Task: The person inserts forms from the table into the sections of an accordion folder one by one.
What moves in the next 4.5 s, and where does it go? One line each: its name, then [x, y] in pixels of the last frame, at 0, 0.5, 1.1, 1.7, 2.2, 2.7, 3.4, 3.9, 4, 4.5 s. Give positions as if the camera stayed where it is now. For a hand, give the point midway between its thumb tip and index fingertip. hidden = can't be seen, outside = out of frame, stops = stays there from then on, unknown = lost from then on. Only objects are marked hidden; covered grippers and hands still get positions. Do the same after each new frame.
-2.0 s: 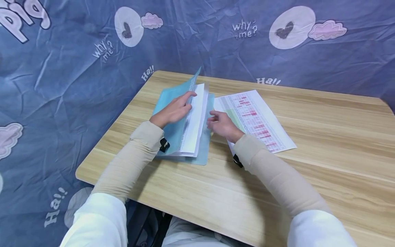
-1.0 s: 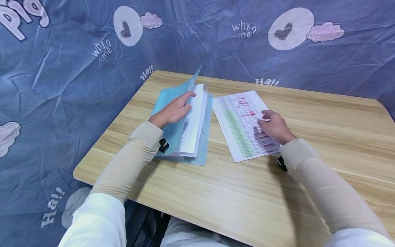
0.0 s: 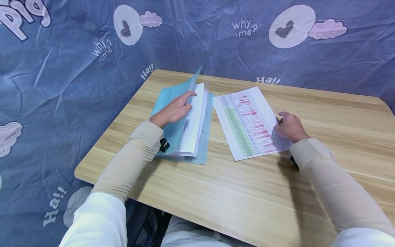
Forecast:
printed form with red and green table: [251, 121] [252, 121] [254, 117] [252, 120] [254, 129] [255, 139] [255, 148] [249, 146] [248, 146] [236, 140]
right hand: [284, 120] [286, 119] [290, 113] [288, 116] [289, 123] [289, 129] [283, 134] [276, 132] [274, 131] [263, 126]

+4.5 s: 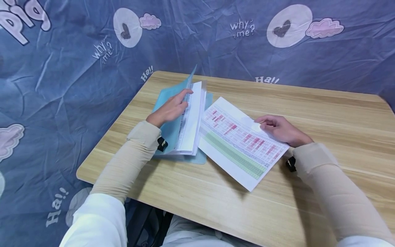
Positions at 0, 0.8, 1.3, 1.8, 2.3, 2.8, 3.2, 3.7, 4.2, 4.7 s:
printed form with red and green table: [236, 139] [225, 128] [218, 121] [210, 119] [207, 121] [205, 122] [204, 123] [200, 123] stops
right hand: [262, 125] [255, 116] [248, 115] [241, 115] [236, 116] [233, 118] [231, 122] [226, 123] [219, 125] [212, 127]

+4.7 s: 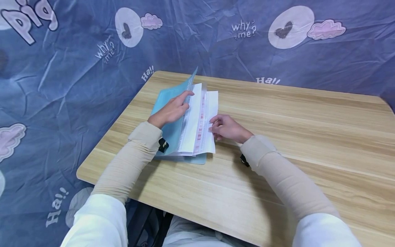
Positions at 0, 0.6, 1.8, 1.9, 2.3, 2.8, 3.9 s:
printed form with red and green table: [200, 123] [202, 124] [204, 117] [204, 117] [204, 116] hidden hidden
right hand: [213, 127] [212, 127] [204, 132] stops

